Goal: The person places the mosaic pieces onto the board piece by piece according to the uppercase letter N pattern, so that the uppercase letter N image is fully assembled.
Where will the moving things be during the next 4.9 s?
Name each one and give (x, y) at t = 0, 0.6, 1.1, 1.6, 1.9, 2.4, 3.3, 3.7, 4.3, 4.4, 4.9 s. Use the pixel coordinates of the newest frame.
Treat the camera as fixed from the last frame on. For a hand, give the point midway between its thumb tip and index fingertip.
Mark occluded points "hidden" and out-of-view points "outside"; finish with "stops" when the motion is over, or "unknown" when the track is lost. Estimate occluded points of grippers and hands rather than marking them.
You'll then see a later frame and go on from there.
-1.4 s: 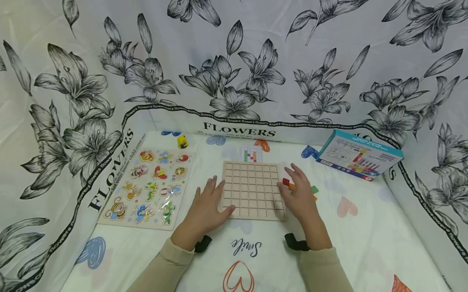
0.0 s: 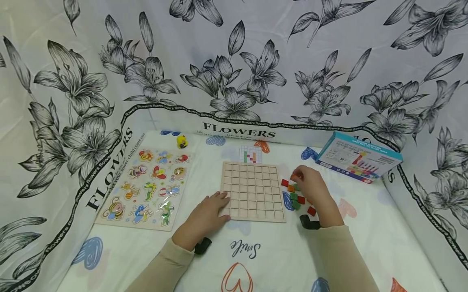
orange square tile: (294, 178) (259, 179) stops
orange square tile: (312, 200) (312, 200) (312, 200) (312, 200) (312, 200) (312, 200) (260, 188) stops
right hand: (288, 179) (255, 179) (254, 182) (281, 181) (306, 201) (306, 202) (256, 187) (256, 190) (284, 185) (288, 188) (287, 190)

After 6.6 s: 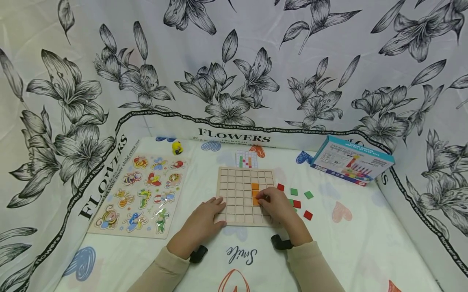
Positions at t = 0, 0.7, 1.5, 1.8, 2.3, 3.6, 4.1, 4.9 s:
red square tile: (281, 187) (281, 187) (259, 203) (256, 207) (257, 210) stops
red square tile: (297, 204) (297, 204) (297, 204) (297, 204) (297, 204) (264, 196) (248, 198) (248, 202)
right hand: (252, 202) (274, 188) (257, 200) (253, 206) (252, 210) (260, 196) (242, 198) (248, 199)

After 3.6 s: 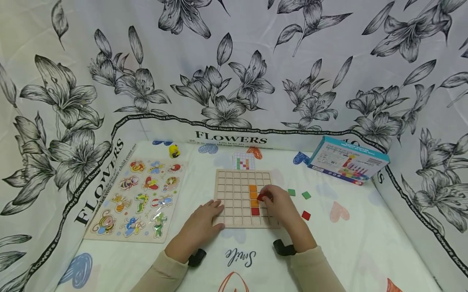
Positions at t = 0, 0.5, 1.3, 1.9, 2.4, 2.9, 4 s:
red square tile: (261, 197) (246, 199) (246, 203) stops
red square tile: (306, 216) (306, 216) (306, 216) (305, 215) (294, 204) (240, 196) (237, 196)
right hand: (257, 197) (240, 199) (246, 200) (300, 217) (286, 206) (235, 195) (233, 195)

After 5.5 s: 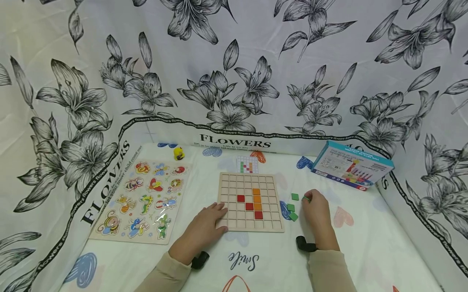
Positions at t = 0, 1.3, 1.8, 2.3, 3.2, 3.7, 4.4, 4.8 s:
green square tile: (307, 199) (232, 191) stops
green square tile: (295, 196) (295, 196) (295, 196) (295, 196) (249, 195) (232, 195) stops
right hand: (299, 198) (226, 191) (251, 181) (294, 196) (245, 194) (227, 194) (233, 194) (269, 195)

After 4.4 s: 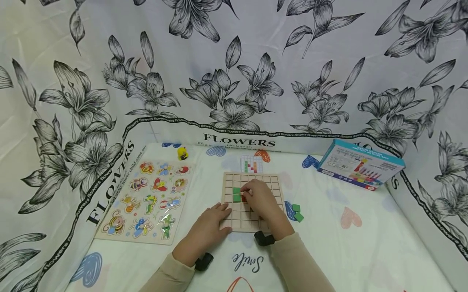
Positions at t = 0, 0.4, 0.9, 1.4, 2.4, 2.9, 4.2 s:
green square tile: (296, 208) (296, 208) (296, 208) (259, 196) (238, 206) stops
green square tile: (299, 217) (299, 217) (299, 217) (299, 217) (299, 217) hidden (263, 204)
right hand: (237, 194) (274, 196) (291, 209) (256, 196) (231, 208) (255, 200) (258, 204)

